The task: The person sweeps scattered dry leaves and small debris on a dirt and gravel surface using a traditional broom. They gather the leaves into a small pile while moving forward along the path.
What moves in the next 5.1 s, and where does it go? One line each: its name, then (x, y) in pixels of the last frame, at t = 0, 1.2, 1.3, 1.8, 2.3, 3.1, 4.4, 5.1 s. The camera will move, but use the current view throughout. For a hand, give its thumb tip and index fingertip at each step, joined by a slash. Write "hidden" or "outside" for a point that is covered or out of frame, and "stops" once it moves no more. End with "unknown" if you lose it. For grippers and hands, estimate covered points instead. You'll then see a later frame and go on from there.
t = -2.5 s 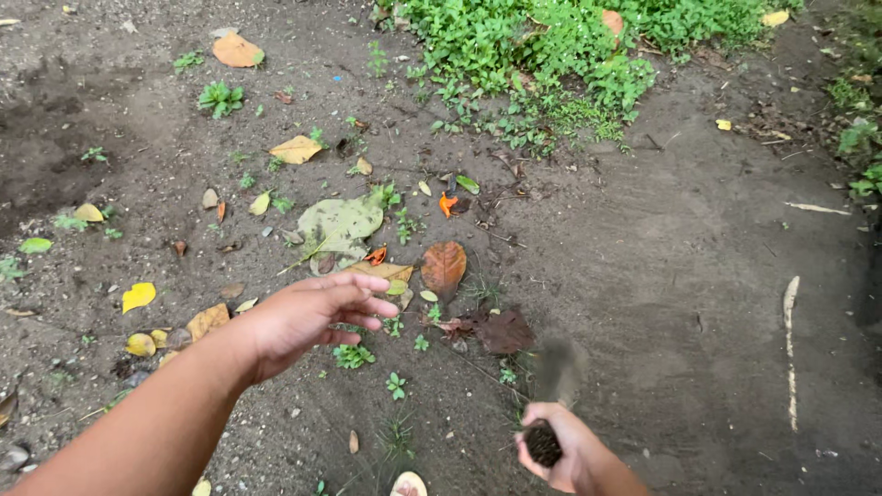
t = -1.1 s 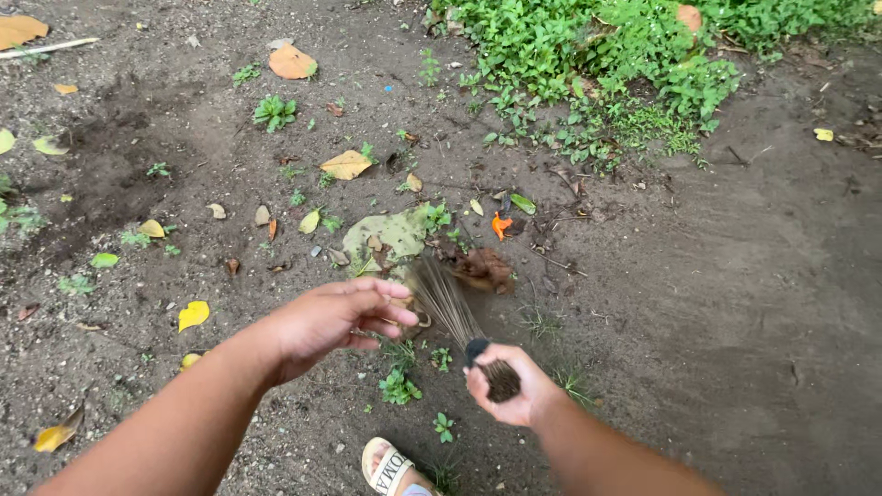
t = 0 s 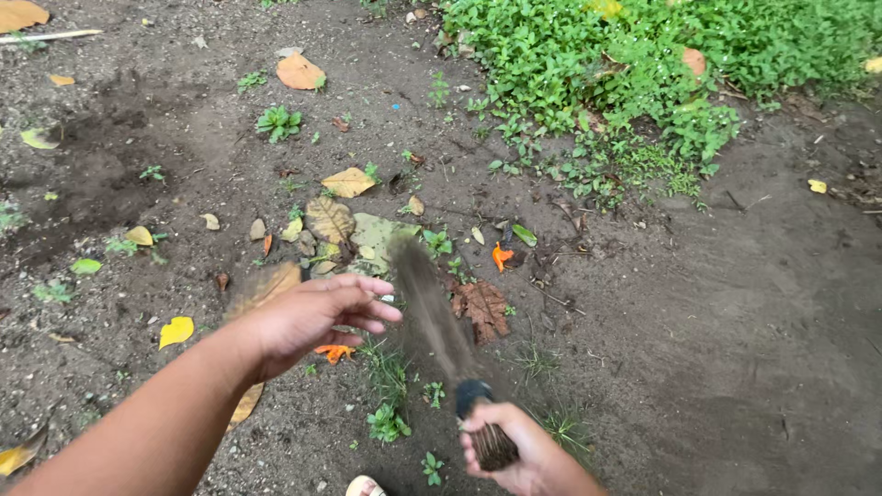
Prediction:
stick broom: (449, 351) (554, 383) (528, 363) (565, 325) (504, 325) (521, 349) (539, 269) (511, 243)
orange flower: (502, 256) (502, 256) (502, 256) (502, 256) (505, 245) (446, 240) hidden hidden
left hand: (365, 286)/(389, 293) (433, 256)/(448, 260) (438, 257)/(452, 261) (458, 244)/(469, 248) (442, 243)/(456, 249) (417, 243)/(432, 250) (476, 194)/(483, 202) (466, 175)/(467, 183)
right hand: (468, 421)/(466, 417) (551, 364)/(551, 373) (516, 345)/(520, 350) (596, 363)/(590, 375) (506, 342)/(506, 348) (510, 352)/(514, 357) (594, 306)/(590, 315) (556, 259)/(549, 269)

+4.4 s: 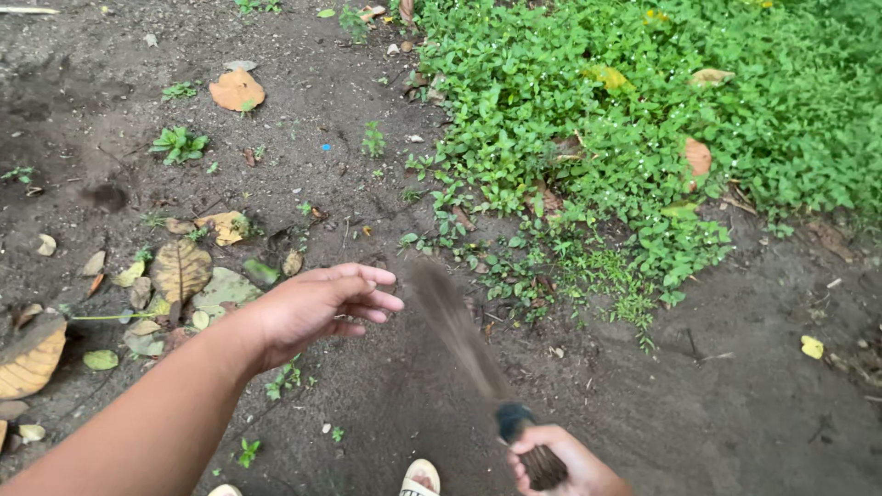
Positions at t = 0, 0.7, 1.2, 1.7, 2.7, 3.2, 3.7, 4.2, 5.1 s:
stick broom: (482, 369) (462, 325) (480, 356) (313, 293) (395, 316) (274, 295) (201, 435) outside outside
left hand: (367, 276)/(390, 283) (373, 246)/(388, 253) (247, 234)/(278, 235) (87, 251)/(136, 250) outside/(9, 347) outside outside outside outside
right hand: (528, 445)/(522, 452) (508, 364)/(499, 371) (462, 340)/(468, 345) (340, 336)/(344, 341) (378, 311)/(383, 312) (320, 320)/(325, 322) (241, 417)/(263, 438) outside outside

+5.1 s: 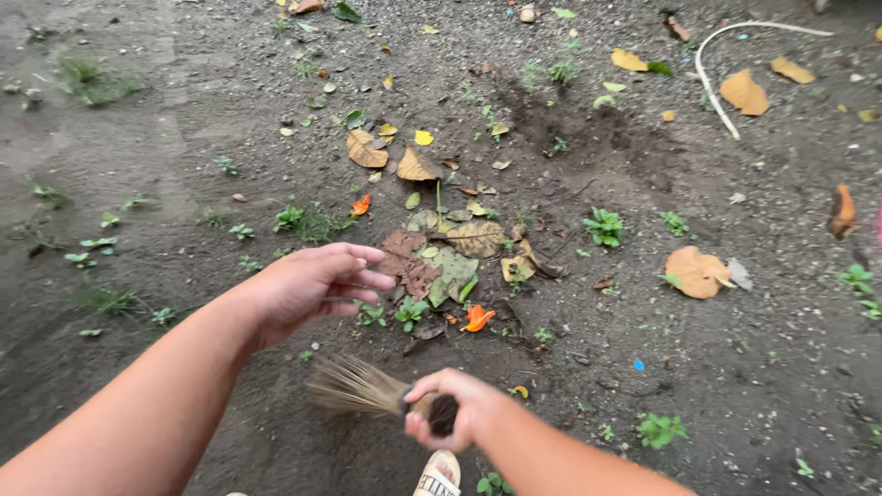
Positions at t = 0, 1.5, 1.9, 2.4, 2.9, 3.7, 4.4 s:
stick broom: (383, 395) (416, 348) (546, 352) (392, 303) (519, 322) (598, 296) (491, 275)
large pale green leaf: (452, 274) (452, 274) (452, 274) (452, 274) (482, 247) (470, 261) (481, 268)
brown lobed dry leaf: (407, 262) (407, 262) (407, 262) (407, 262) (557, 253) (643, 255) (703, 268)
tan leaf with dark veins: (477, 238) (477, 238) (477, 238) (477, 238) (507, 244) (613, 203) (613, 203)
small pointed tan leaf: (517, 267) (517, 267) (517, 267) (517, 267) (544, 255) (574, 242) (580, 238)
left hand: (357, 260)/(381, 259) (328, 238)/(349, 243) (322, 235)/(347, 238) (336, 242)/(361, 240) (352, 224)/(373, 230) (372, 215)/(390, 224) (338, 219)/(358, 223)
right hand: (409, 396)/(413, 409) (445, 362)/(435, 380) (549, 345)/(552, 351) (410, 312)/(411, 322) (476, 361)/(483, 362) (521, 316)/(526, 327) (509, 260)/(512, 265)

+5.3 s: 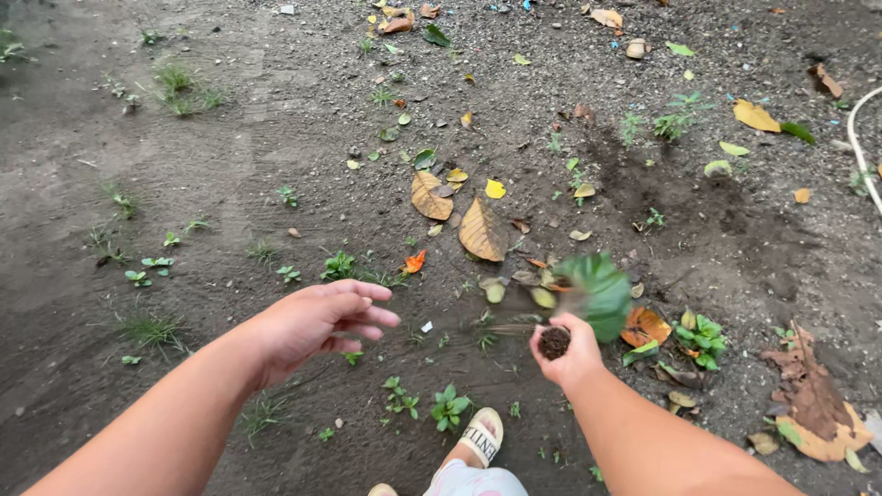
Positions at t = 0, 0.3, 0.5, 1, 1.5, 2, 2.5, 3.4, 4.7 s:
stick broom: (544, 335) (511, 345) (444, 343) (615, 333) (523, 331) (470, 310) (537, 293) (606, 302) (361, 283)
large pale green leaf: (597, 293) (682, 300) (696, 303) stops
orange oval leaf with tan underside: (482, 230) (482, 230) (482, 230) (482, 230) (482, 230) (482, 230) (501, 231) (613, 230) (617, 248)
left hand: (366, 294)/(386, 297) (387, 280)/(408, 285) (416, 262)/(437, 265) (438, 245)/(453, 251) (423, 216)/(439, 222) (392, 199)/(412, 200) (359, 179)/(380, 187) (378, 171)/(397, 179) (343, 164)/(365, 173)
right hand: (553, 318)/(551, 325) (491, 371)/(487, 379) (457, 354)/(453, 366) (561, 345)/(561, 352) (560, 316)/(551, 327) (471, 345)/(466, 350) (531, 304)/(537, 311) (540, 336)/(545, 343) (388, 289)/(392, 300)

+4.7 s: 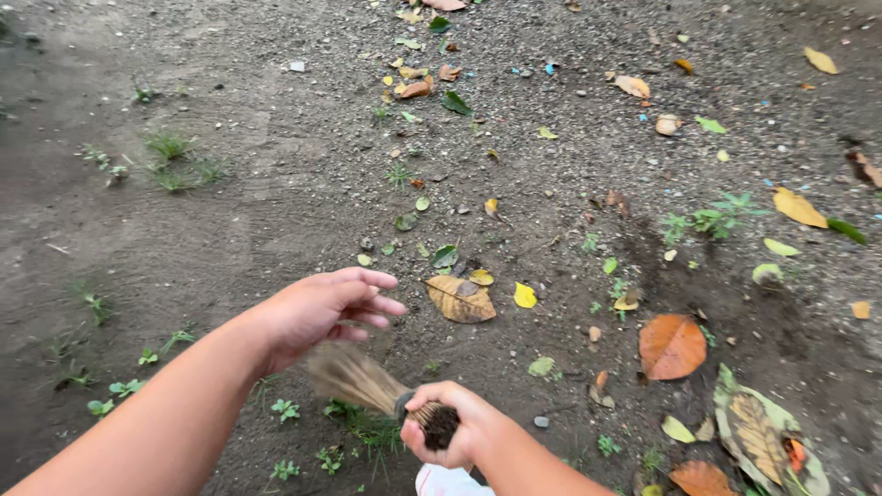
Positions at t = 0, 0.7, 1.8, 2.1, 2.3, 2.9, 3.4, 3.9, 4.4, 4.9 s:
stick broom: (382, 393) (490, 325) (557, 374) (689, 383) (570, 335) (473, 316) (334, 352) (487, 282) (384, 293) (503, 276)
orange oval leaf with tan underside: (673, 346) (673, 346) (673, 346) (704, 339) (691, 335) stops
golden ribbed oval leaf: (460, 299) (527, 248) (595, 249) stops
left hand: (368, 284)/(393, 285) (412, 243)/(427, 249) (483, 218)/(496, 228) (477, 223)/(490, 231) (434, 224)/(448, 232) (349, 210)/(368, 217) (315, 206)/(339, 208) (330, 196)/(352, 202) (369, 189)/(389, 196) (396, 176)/(410, 188)
right hand: (413, 402)/(416, 415) (491, 355)/(494, 364) (611, 374)/(596, 392) (635, 392)/(636, 400) (568, 386)/(569, 367) (487, 326)/(494, 335) (380, 386)/(372, 373) (489, 291)/(490, 297) (403, 288)/(406, 298) (487, 305)/(489, 314)

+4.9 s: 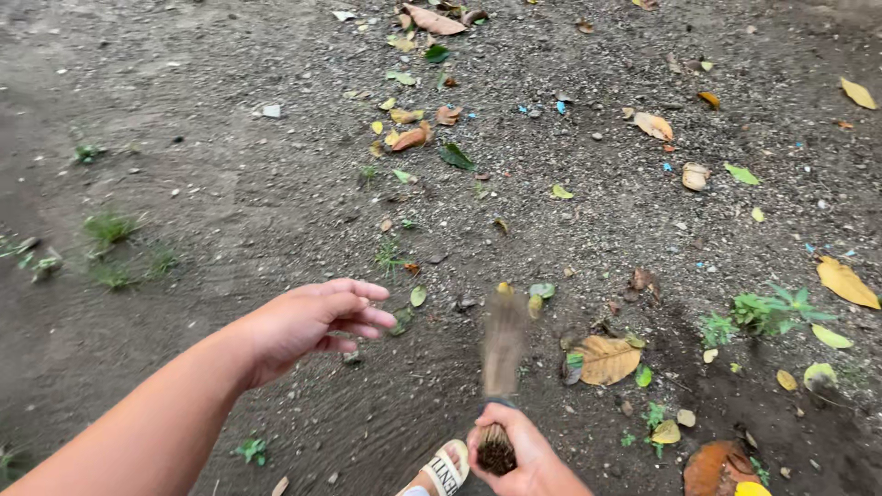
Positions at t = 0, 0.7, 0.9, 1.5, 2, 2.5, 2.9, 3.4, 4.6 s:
stick broom: (500, 375) (581, 376) (478, 358) (562, 334) (394, 333) (518, 329) (375, 316) (568, 308) (470, 252)
golden ribbed oval leaf: (605, 360) (634, 357) (618, 358) (618, 358) (618, 358) (618, 358) (618, 358) (618, 358) hidden
left hand: (364, 293)/(384, 297) (419, 248)/(432, 252) (412, 241)/(424, 243) (399, 249)/(413, 258) (399, 219)/(422, 222) (347, 198)/(368, 208) (357, 192)/(381, 196) (349, 181)/(371, 188) (393, 147)/(411, 152)
right hand: (481, 414)/(483, 423) (549, 392)/(553, 399) (475, 388)/(470, 401) (543, 345)/(547, 352) (422, 370)/(414, 354) (496, 350)/(492, 358) (402, 357)/(397, 332) (532, 323)/(533, 331) (464, 276)/(453, 281)

